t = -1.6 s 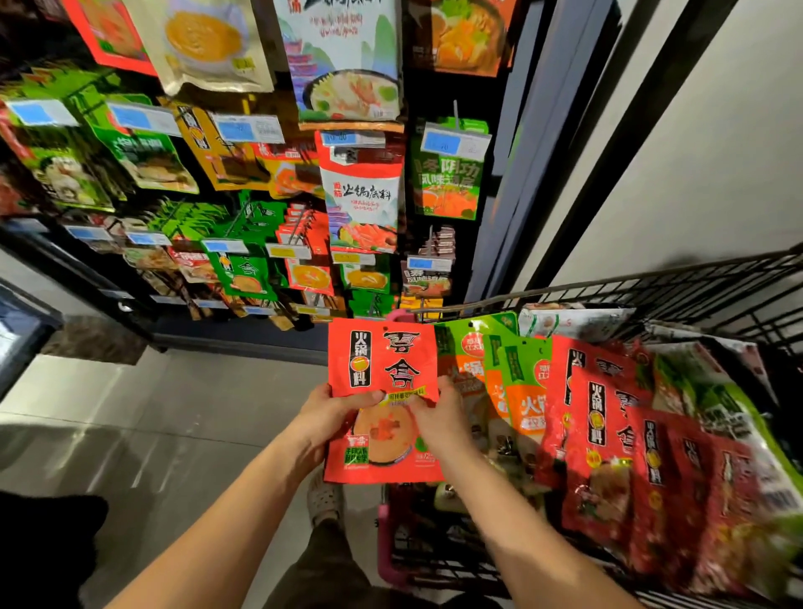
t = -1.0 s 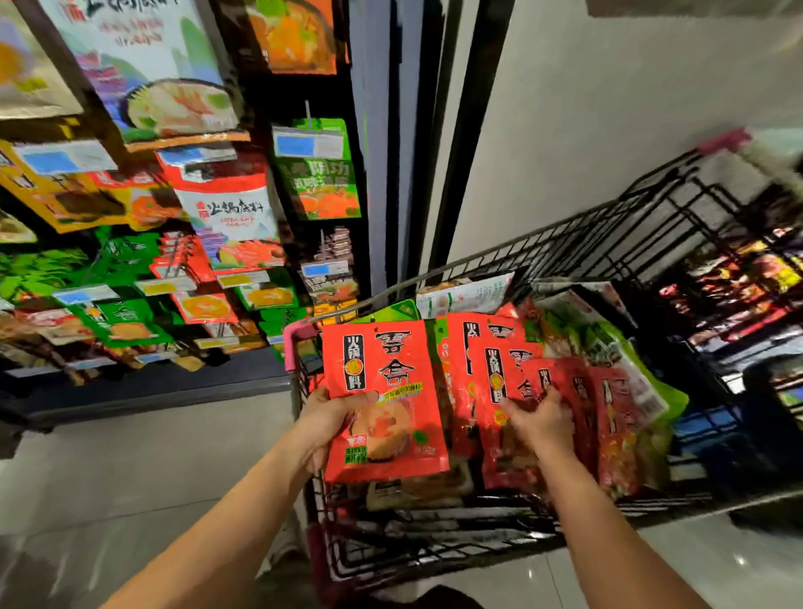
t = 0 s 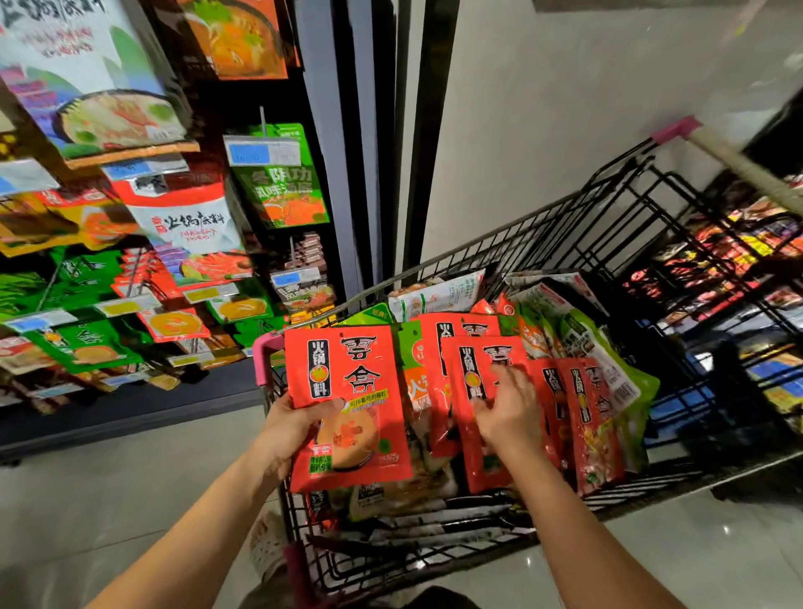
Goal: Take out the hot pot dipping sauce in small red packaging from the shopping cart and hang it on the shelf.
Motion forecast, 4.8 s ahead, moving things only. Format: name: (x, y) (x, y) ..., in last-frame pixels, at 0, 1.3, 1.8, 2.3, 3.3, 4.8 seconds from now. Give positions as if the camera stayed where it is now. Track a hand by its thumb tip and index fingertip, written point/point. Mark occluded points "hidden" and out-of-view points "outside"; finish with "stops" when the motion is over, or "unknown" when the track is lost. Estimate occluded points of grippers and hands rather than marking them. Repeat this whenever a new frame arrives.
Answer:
bunch of red dipping sauce packets: (348, 406) (346, 425) (349, 424) (348, 422) (183, 388) outside
red dipping sauce packet: (486, 411) (486, 411) (480, 412) (466, 413) (305, 337) outside
red dipping sauce packet: (499, 408) (346, 416) (349, 417) (344, 419) (127, 415) outside
left hand: (345, 409)/(336, 389) (351, 420)/(340, 390) (349, 416)/(340, 392) (348, 420)/(341, 393) (167, 399)/(179, 381) outside
right hand: (473, 399)/(493, 368) (384, 379)/(382, 383) (473, 404)/(511, 395) (456, 412)/(502, 409) (323, 320)/(333, 298) outside

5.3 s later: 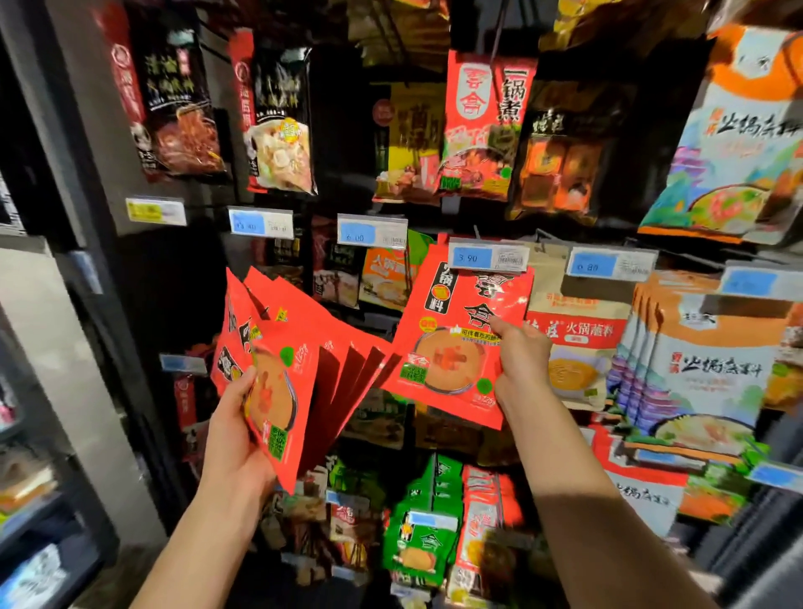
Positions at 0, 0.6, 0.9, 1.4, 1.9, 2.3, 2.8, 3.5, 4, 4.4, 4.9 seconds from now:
bunch of red dipping sauce packets: (301, 370) (301, 374) (301, 369) (303, 360) (314, 368) (321, 412) (322, 408) (316, 415) (330, 407) (321, 401) (318, 402)
red dipping sauce packet: (460, 334) (449, 332) (450, 326) (459, 336) (466, 321) (422, 297) (422, 297) (422, 297) hidden hidden hidden
red dipping sauce packet: (263, 383) (260, 381) (262, 376) (266, 369) (281, 376) (318, 404) (335, 388) (478, 369) (481, 343) (469, 339) (472, 336)
left hand: (262, 368)/(281, 357) (259, 364)/(280, 359) (266, 360)/(288, 354) (265, 359)/(290, 350) (281, 364)/(299, 357) (314, 395)/(325, 388) (292, 391)/(333, 386) (304, 401)/(315, 398) (315, 394)/(337, 392) (304, 391)/(322, 385) (304, 389)/(316, 384)
right hand: (488, 323)/(496, 321) (485, 317)/(487, 320) (490, 309)/(488, 309) (494, 323)/(498, 323) (508, 328)/(515, 331) (303, 364)/(355, 350) (366, 361)/(359, 365) (513, 372)/(506, 351) (508, 346)/(505, 330) (500, 352)/(489, 331) (505, 352)/(510, 342)

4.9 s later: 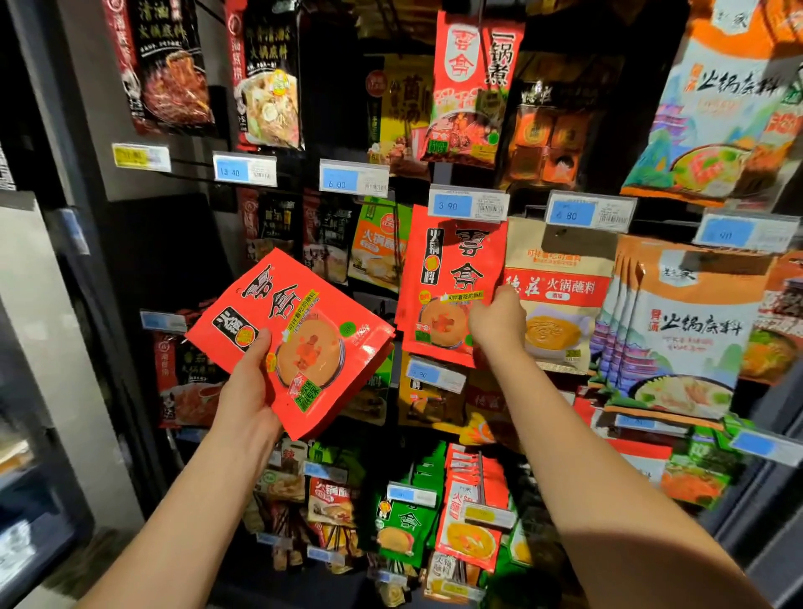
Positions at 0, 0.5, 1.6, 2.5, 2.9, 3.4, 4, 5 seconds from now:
bunch of red dipping sauce packets: (291, 342) (354, 361) (333, 344) (319, 336) (314, 338) (359, 343) (341, 313) (326, 318)
red dipping sauce packet: (452, 289) (451, 255) (451, 255) hidden hidden hidden hidden hidden
red dipping sauce packet: hidden (357, 349) (447, 313) (449, 286) (452, 286) (457, 257) (457, 257) hidden
red dipping sauce packet: hidden hidden hidden hidden hidden (368, 334) (442, 317) (445, 291)
left hand: (277, 326)/(290, 325) (338, 325)/(349, 335) (298, 334)/(317, 334) (282, 325)/(300, 328) (273, 324)/(289, 328) (330, 311)/(332, 313) (319, 289)/(327, 297) (301, 296)/(312, 304)
right hand: (485, 307)/(491, 299) (370, 325)/(402, 341) (486, 320)/(476, 308) (490, 299)/(482, 284) (488, 300)/(485, 303) (403, 314)/(412, 314) (485, 300)/(484, 293) (490, 276)/(485, 275)

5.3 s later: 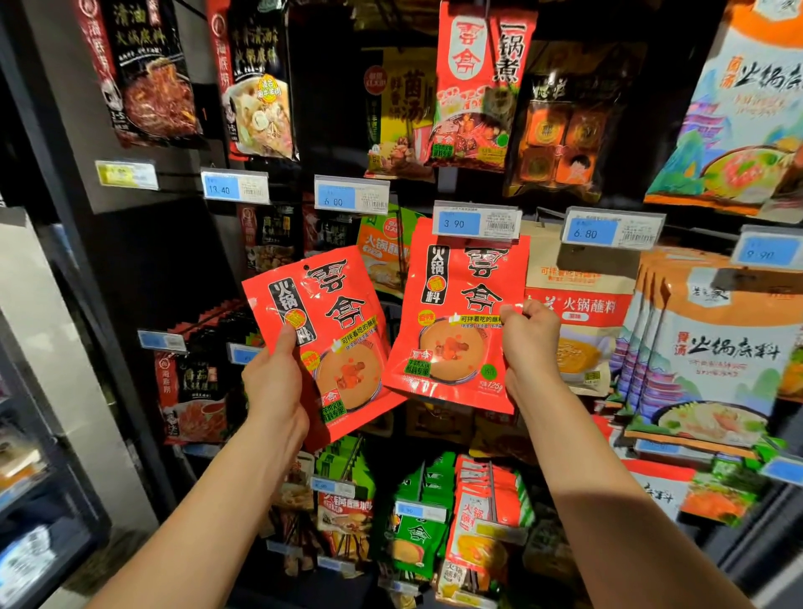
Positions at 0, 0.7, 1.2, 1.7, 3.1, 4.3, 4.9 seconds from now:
bunch of red dipping sauce packets: (324, 345) (327, 344) (321, 348) (314, 355) (292, 352) (292, 345) (314, 333)
left hand: (295, 324)/(308, 329) (296, 323)/(307, 331) (290, 327)/(302, 335) (283, 331)/(291, 343) (266, 326)/(273, 340) (263, 319)/(271, 330) (287, 302)/(298, 313)
right hand: (505, 304)/(501, 304) (500, 298)/(494, 299) (497, 304)/(497, 305) (494, 314)/(498, 308) (484, 297)/(502, 277) (502, 292)/(501, 267) (501, 313)/(502, 289)

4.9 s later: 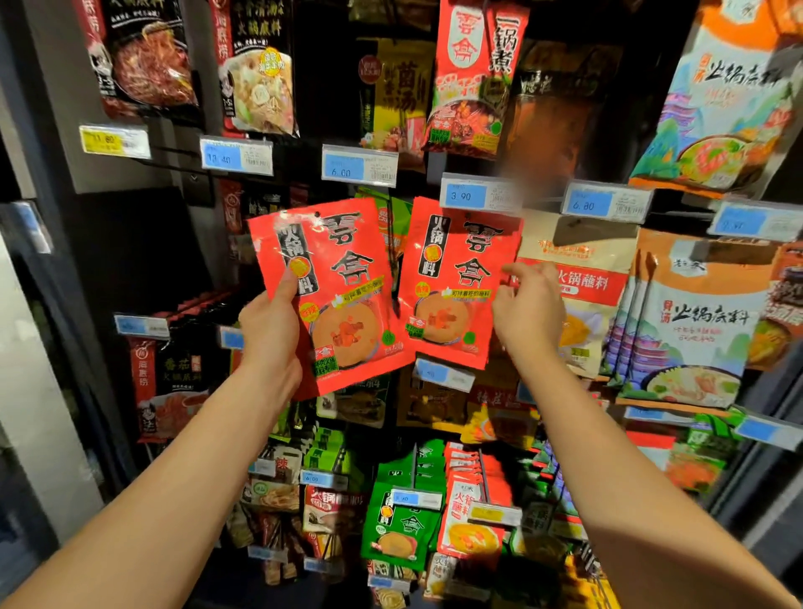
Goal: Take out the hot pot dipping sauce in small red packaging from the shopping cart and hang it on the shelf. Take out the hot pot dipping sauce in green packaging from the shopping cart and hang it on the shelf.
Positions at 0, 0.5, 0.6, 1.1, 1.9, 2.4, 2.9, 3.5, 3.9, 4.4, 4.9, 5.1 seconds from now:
bunch of red dipping sauce packets: (330, 295) (471, 322) (475, 321) (460, 280) (461, 278) (460, 271) (467, 256) hidden hidden hidden hidden hidden
red dipping sauce packet: (457, 283) (471, 217) (471, 217) hidden hidden hidden hidden hidden hidden hidden hidden hidden
left hand: (298, 268)/(309, 280) (427, 272)/(426, 281) (423, 233)/(419, 221) (443, 207)/(456, 170) (442, 206)/(455, 169) (440, 212)/(452, 176) (526, 306)/(523, 288) outside outside outside outside outside
right hand: (506, 284)/(504, 262) (500, 289)/(528, 243) (503, 290)/(515, 253) (494, 251)/(509, 222) (485, 254)/(507, 227) (474, 269)/(490, 248) (565, 390)/(573, 373) outside outside outside outside outside

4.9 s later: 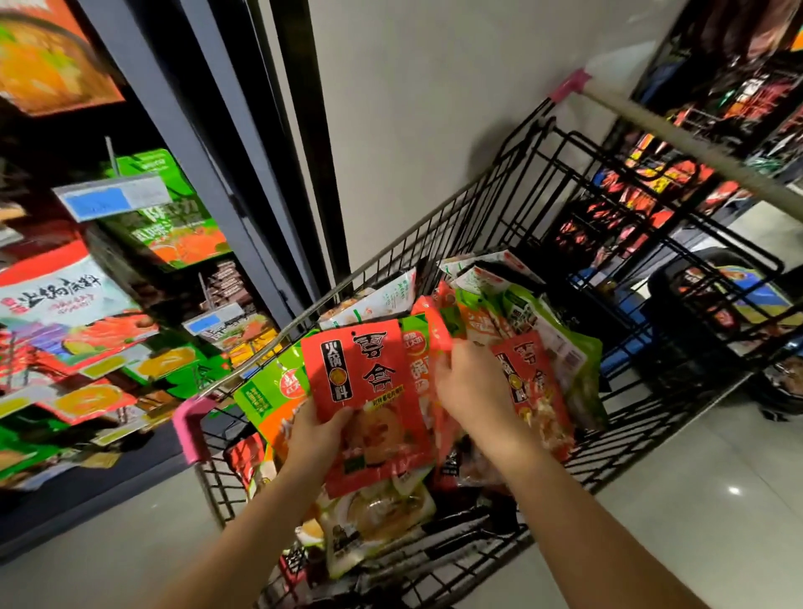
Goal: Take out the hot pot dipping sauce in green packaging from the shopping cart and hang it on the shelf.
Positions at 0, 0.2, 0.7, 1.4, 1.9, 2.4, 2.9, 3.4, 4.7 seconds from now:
red dipping sauce packet: (370, 402) (361, 407) (369, 411) (334, 419) (356, 425) (319, 438) (309, 442) (241, 399) (202, 385)
red dipping sauce packet: (439, 377) (369, 404) (376, 405) (356, 410) hidden hidden hidden hidden hidden
red dipping sauce packet: (536, 396) (536, 396) (526, 399) (396, 392) (364, 419) (326, 430) (318, 433) hidden hidden
green and orange dipping sauce packet: (420, 364) (420, 364) (420, 364) (420, 364) (420, 364) (404, 388) (374, 398) (261, 461) (193, 510)
green and orange dipping sauce packet: hidden hidden hidden hidden hidden hidden hidden (396, 397) (296, 439)
left hand: (349, 402)/(342, 391) (330, 378)/(356, 392) (361, 407)/(344, 397) (350, 411)/(341, 401) (366, 406)/(351, 401) (322, 421)/(306, 418) (317, 424)/(304, 428) (312, 428)/(305, 421) (294, 451)/(274, 424)
right hand: (440, 352)/(445, 365) (348, 367)/(363, 387) (490, 411)/(518, 390) (392, 374)/(410, 352) (424, 393)/(419, 378) (404, 393)/(446, 371) (437, 370)/(440, 349) (365, 392)/(375, 394) (307, 401)/(315, 402)

